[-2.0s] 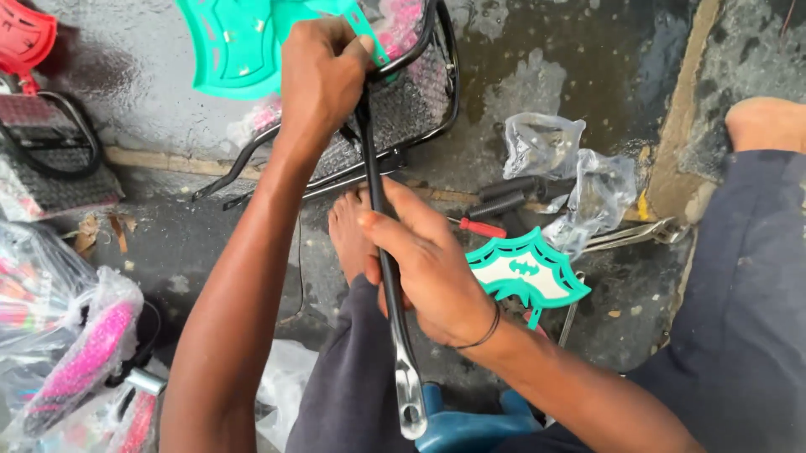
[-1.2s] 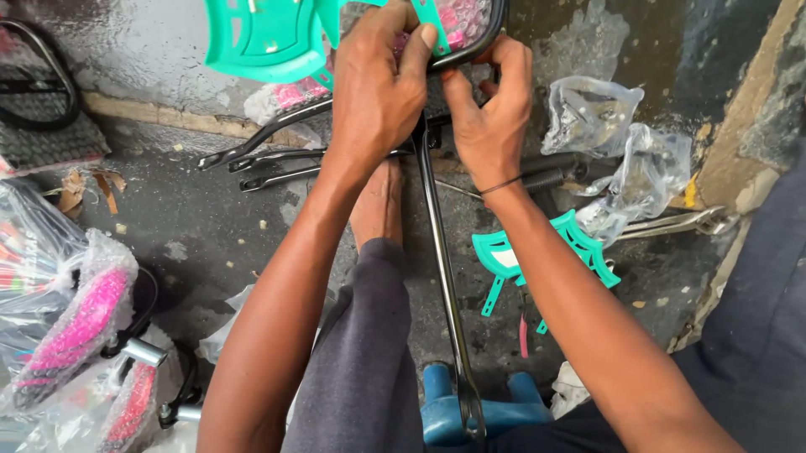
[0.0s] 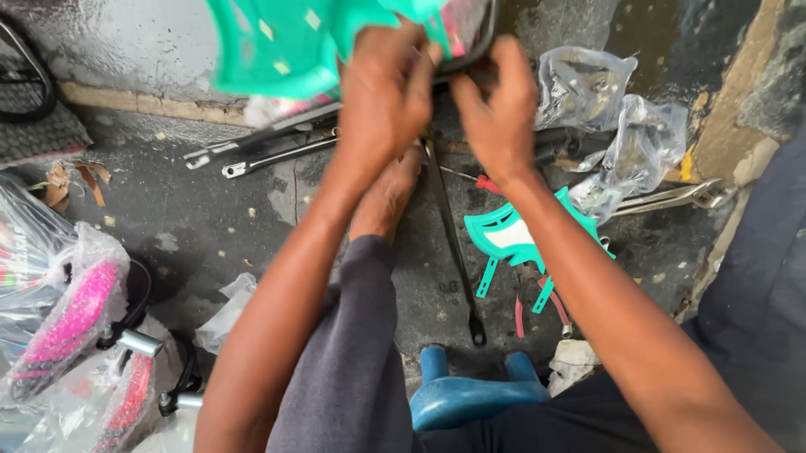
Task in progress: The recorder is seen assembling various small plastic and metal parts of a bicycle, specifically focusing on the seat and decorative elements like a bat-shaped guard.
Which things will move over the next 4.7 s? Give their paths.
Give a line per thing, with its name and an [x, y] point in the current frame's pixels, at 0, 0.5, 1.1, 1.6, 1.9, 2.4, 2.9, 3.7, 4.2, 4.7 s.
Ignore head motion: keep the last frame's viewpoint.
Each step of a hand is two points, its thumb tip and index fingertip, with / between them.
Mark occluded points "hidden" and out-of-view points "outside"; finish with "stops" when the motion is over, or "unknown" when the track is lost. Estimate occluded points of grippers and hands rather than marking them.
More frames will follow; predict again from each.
black bicycle carrier with bubble-wrapped pink seat: [428, 69] [385, 86] [353, 109] [358, 107] [365, 82] [364, 70] [312, 80] stops
teal bat-shaped guard: [290, 44] [366, 26] [383, 41] [389, 49] [400, 91] [385, 72] [368, 74] stops
red-handled screwdriver: [481, 181] [487, 140] [495, 105] [484, 72] [524, 74] [490, 73] [485, 79] [519, 260] [557, 235] [551, 225]
left hand: [438, 49]/[425, 43] [448, 66]/[446, 47] [445, 83]/[444, 59] [446, 88]/[446, 62] [440, 106]/[436, 82] [443, 72]/[435, 80] [425, 140]/[437, 113] [302, 159]/[304, 162] [481, 228]/[467, 230] [424, 232]/[443, 210]
right hand: [467, 73]/[484, 66] [489, 188]/[483, 169] [549, 110]/[553, 78] [529, 79]/[552, 58] [561, 123]/[549, 60] [544, 107]/[549, 73] [535, 121]/[548, 112] [511, 269]/[524, 262] [538, 255]/[544, 229] [533, 245]/[537, 214]

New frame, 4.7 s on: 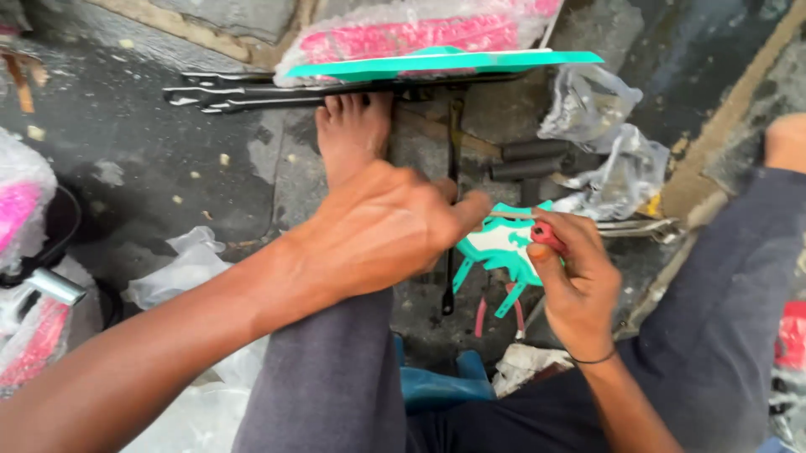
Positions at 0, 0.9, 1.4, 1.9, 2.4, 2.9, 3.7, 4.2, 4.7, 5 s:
teal bat-shaped guard: [506, 242] [506, 242] [506, 242] [506, 242] [506, 242] [544, 245] [701, 89] [661, 101] stops
red-handled screwdriver: [539, 230] [531, 230] [480, 252] [540, 183] [482, 127] stops
small clear packet of screws: [577, 205] [577, 205] [577, 205] [577, 205] [577, 205] [577, 205] [577, 205] [577, 205] [577, 205] outside
left hand: [437, 225]/[459, 205] [438, 237]/[450, 222] [403, 229]/[417, 218] [213, 179]/[217, 164] [374, 90]/[369, 54] [377, 83]/[374, 52] [303, 197]/[297, 165] [202, 236]/[134, 211] [513, 451]/[476, 356] outside
right hand: [528, 247]/[532, 219] [518, 245]/[529, 209] [493, 247]/[479, 246] [530, 214]/[547, 189] [527, 294]/[531, 282] [584, 250]/[591, 240] [632, 258]/[655, 247] [613, 249]/[619, 226] [671, 236]/[691, 233] outside

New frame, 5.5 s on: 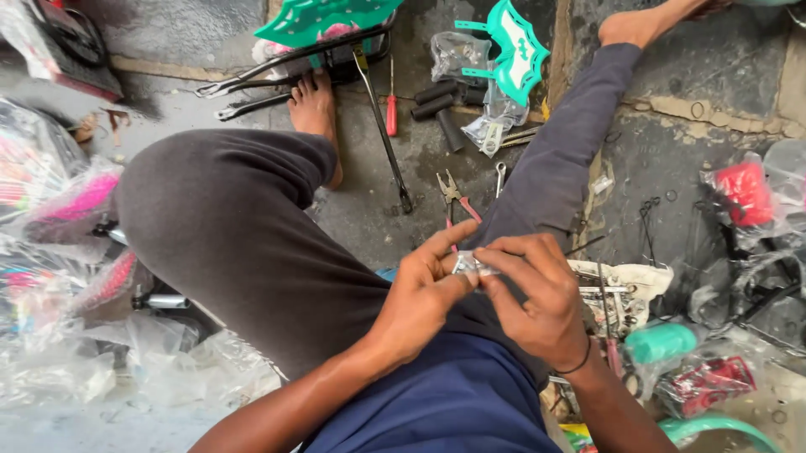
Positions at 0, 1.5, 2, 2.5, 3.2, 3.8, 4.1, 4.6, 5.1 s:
small clear packet of screws: [471, 264] [453, 275] [479, 272] [459, 265] [456, 274] [467, 267] [459, 271] [461, 266] [450, 267]
left hand: [472, 279]/[478, 226] [475, 261]/[478, 255] [480, 278]/[493, 225] [469, 241]/[475, 244] [478, 248]/[477, 249] [480, 256]/[477, 262] [476, 263]/[465, 265] [477, 264]/[468, 266] [473, 264]/[460, 271]
right hand: [489, 277]/[485, 251] [503, 249]/[489, 250] [508, 256]/[500, 255] [503, 251]/[519, 220] [501, 253]/[500, 235] [489, 267]/[487, 270] [494, 266]/[492, 267] [489, 264]/[486, 259] [478, 266]/[479, 263]

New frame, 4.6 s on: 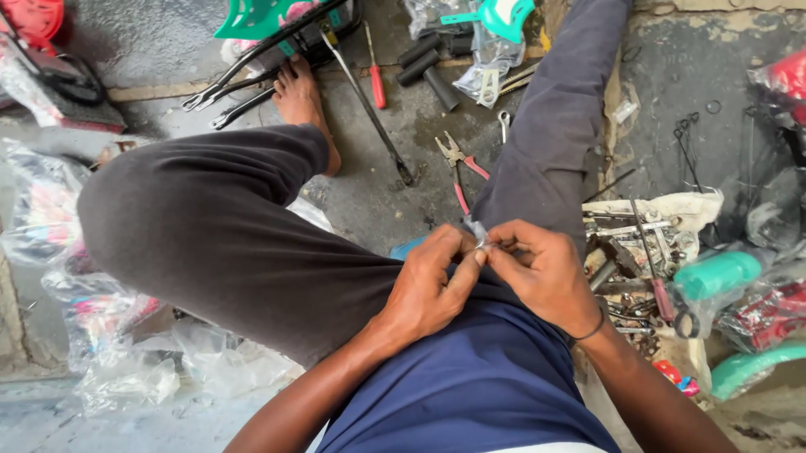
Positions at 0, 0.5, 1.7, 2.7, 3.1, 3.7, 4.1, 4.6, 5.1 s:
small clear packet of screws: [477, 238] [467, 240] [481, 229] [476, 253] [471, 240] [470, 227] [472, 231] [467, 219] hidden
left hand: [475, 256]/[466, 258] [474, 253]/[461, 261] [473, 241]/[460, 234] [467, 244]/[461, 246] [464, 233]/[466, 232] [472, 235]/[463, 224] [471, 238]/[462, 230] [469, 212]/[461, 206] [350, 165]/[345, 156]
right hand: [492, 248]/[488, 242] [481, 253]/[481, 247] [488, 247]/[495, 246] [484, 260]/[483, 255] [496, 221]/[474, 223] [473, 202]/[446, 214] [472, 204]/[446, 213] [470, 196]/[447, 203] [426, 110]/[425, 138]

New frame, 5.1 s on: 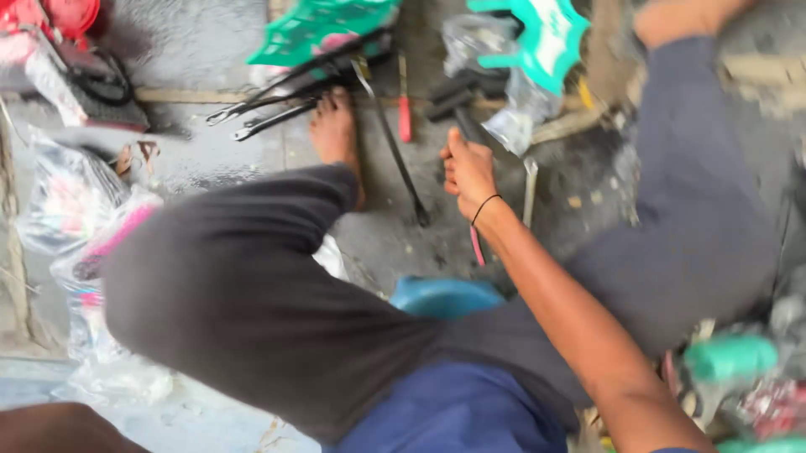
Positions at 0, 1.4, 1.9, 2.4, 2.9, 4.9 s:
black bicycle carrier with bubble-wrapped pink seat: [325, 57] [325, 57] [325, 57] [331, 56] [318, 51] [360, 41]
left hand: [366, 192]/[361, 179] [329, 116]/[323, 103] [307, 132]/[303, 122] [329, 101]/[323, 93] [297, 112]/[316, 93] [404, 72]/[405, 80]
right hand: [452, 132]/[446, 160] [444, 149]/[432, 130] [429, 148]/[427, 142] [441, 105]/[442, 102] outside unknown

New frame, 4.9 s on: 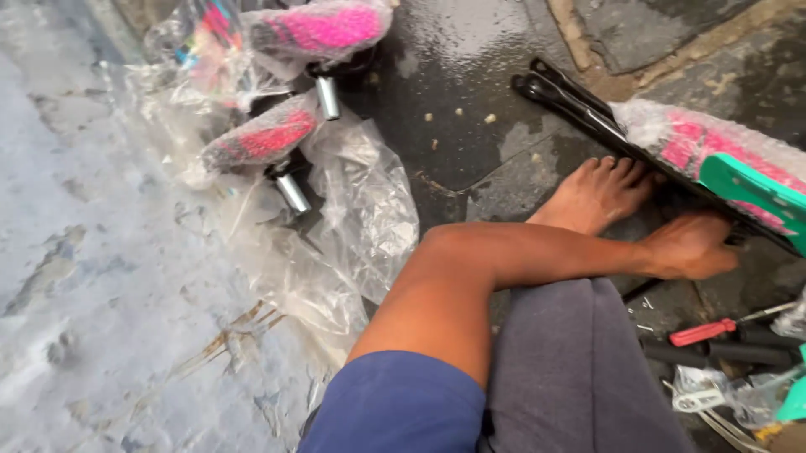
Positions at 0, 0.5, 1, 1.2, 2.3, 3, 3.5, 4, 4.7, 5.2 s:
black bicycle carrier with bubble-wrapped pink seat: [718, 157] [693, 134] [733, 170] [718, 187] [711, 181] [706, 174] [692, 193] [744, 167] outside outside
teal bat-shaped guard: hidden hidden hidden [737, 259] [629, 270] [636, 276] [618, 272] [619, 275] [640, 257] [635, 263]
left hand: [710, 229]/[682, 220] [727, 232]/[706, 231] [728, 243]/[707, 264] [680, 239]/[672, 237] [616, 226]/[620, 200] [616, 236]/[635, 207] [639, 218]/[639, 208] [625, 211]/[620, 209] [624, 191]/[621, 189] [622, 192]/[623, 194]

